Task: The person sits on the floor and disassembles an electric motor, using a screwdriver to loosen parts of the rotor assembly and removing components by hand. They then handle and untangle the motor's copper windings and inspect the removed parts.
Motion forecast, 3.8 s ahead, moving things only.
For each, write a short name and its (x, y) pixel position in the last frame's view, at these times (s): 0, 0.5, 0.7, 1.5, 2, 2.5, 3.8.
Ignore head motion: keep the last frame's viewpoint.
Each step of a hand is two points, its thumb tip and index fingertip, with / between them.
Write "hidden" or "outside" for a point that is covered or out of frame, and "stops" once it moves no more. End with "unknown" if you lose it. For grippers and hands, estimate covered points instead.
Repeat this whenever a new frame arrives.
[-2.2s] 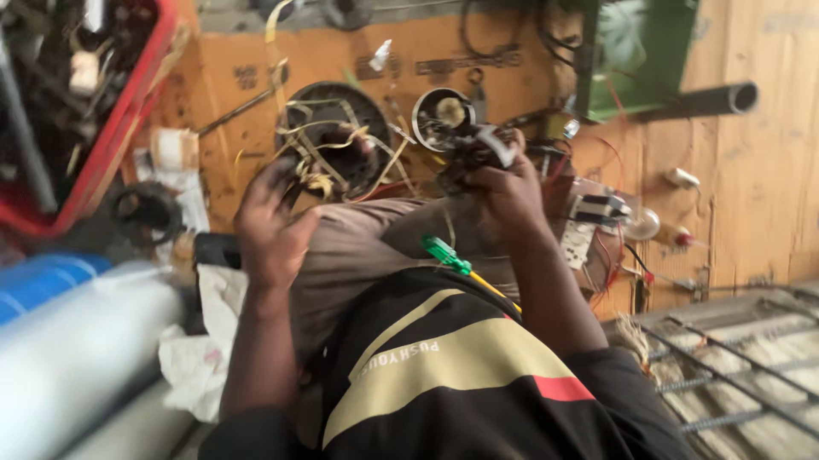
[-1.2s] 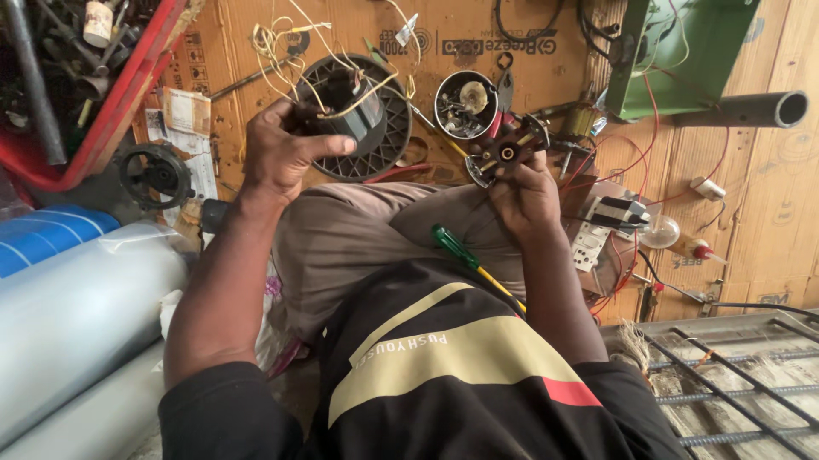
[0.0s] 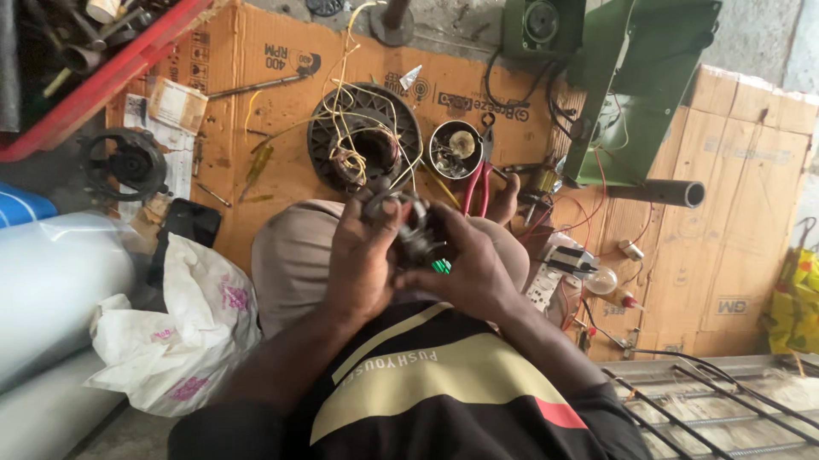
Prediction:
metal motor end bracket: (407, 226) (429, 181) (388, 166) (381, 156) (377, 145) (374, 140) (373, 138)
left hand: (389, 203)/(391, 183) (364, 187)/(332, 145) (356, 172)/(341, 132) (326, 135)/(304, 94) (327, 145)/(305, 97) (335, 155)/(305, 69) (338, 169)/(326, 120)
right hand: (410, 280)/(427, 202) (432, 224)/(444, 183) (406, 201)/(413, 158) (387, 182)/(393, 132) (374, 166)/(398, 127) (369, 160)/(393, 121) (371, 160)/(389, 120)

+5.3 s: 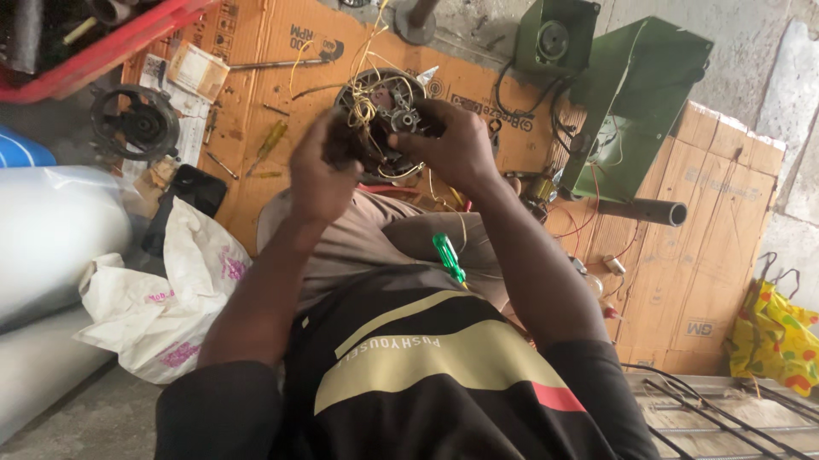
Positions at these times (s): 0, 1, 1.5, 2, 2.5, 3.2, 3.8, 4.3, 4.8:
motor stator with copper windings and yellow leads: (381, 132) (384, 134) (385, 134) (386, 140) (408, 122) (377, 141) (395, 123) (379, 127) (379, 133)
metal motor end bracket: (403, 119) (396, 134) stops
left hand: (362, 157)/(343, 106) (340, 111)/(352, 91) (333, 118)/(327, 95) (322, 132)/(309, 111) (343, 79)/(335, 53) (356, 91)/(350, 71) (300, 91)/(304, 68) (338, 112)/(340, 90) (358, 105)/(360, 88)
right hand: (398, 140)/(415, 103) (417, 111)/(409, 80) (386, 89)/(381, 65) (429, 104)/(425, 84) (421, 152)/(417, 142) (406, 151)/(403, 139) (461, 137)/(458, 128) (385, 113)/(374, 96) (377, 108)/(366, 81)

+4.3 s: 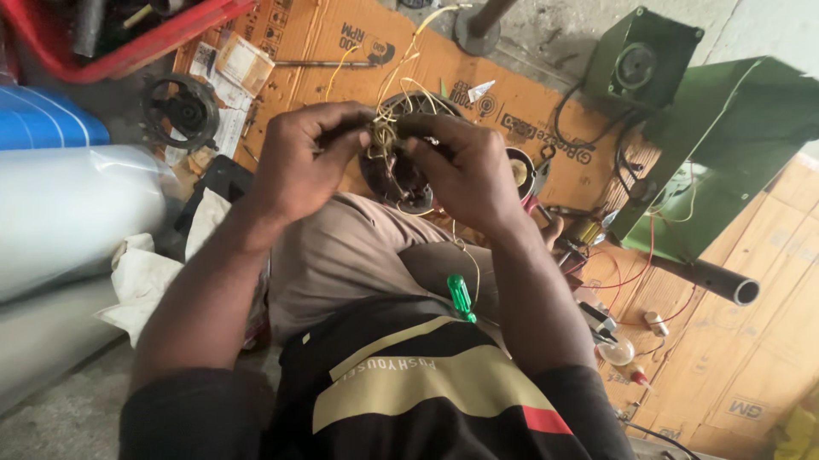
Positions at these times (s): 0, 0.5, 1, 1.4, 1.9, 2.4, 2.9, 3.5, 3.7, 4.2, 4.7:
motor stator with copper windings and yellow leads: (403, 162) (400, 171) (398, 172) (398, 175) (404, 172) (403, 169) (408, 174) (405, 176) stops
left hand: (364, 138)/(371, 114) (385, 137)/(390, 117) (376, 128)/(381, 111) (368, 131)/(371, 114) (368, 129)/(376, 112) (362, 120)/(372, 119) (368, 136)/(370, 131) (358, 149)/(364, 139) (350, 139)/(356, 129) (359, 117)/(354, 108) (340, 107)/(334, 94)
right hand: (412, 148)/(404, 126) (403, 143)/(397, 111) (406, 146)/(396, 116) (400, 140)/(402, 120) (400, 141)/(400, 121) (407, 156)/(408, 136) (418, 143)/(421, 123) (415, 139)/(403, 122) (407, 146)/(395, 123) (392, 148)/(390, 127) (408, 130)/(399, 98)

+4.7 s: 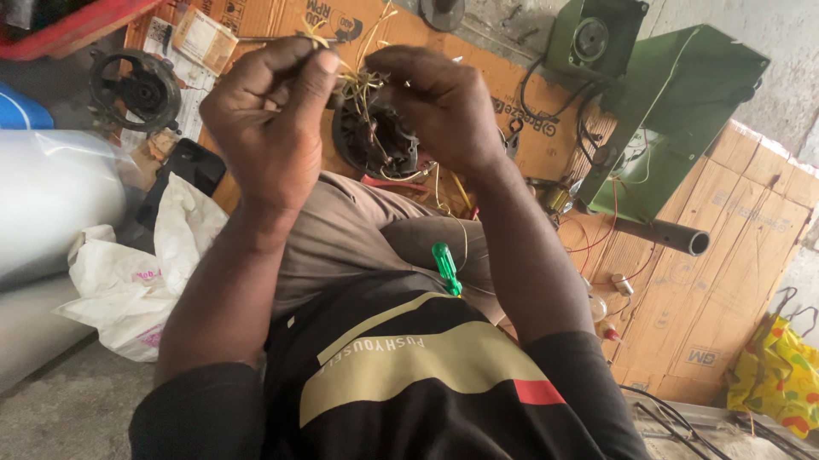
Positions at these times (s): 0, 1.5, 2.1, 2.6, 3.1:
short yellow wire piece: hidden (303, 87) (300, 81) (302, 182) (349, 146)
left hand: (324, 61)/(316, 49) (329, 91)/(328, 84) (325, 83)/(326, 69) (336, 156)/(336, 138) (364, 138)/(381, 105)
right hand: (389, 92)/(378, 59) (442, 38)/(438, 37) (413, 65)/(410, 59) (406, 45)/(403, 30) (400, 75)/(402, 33)

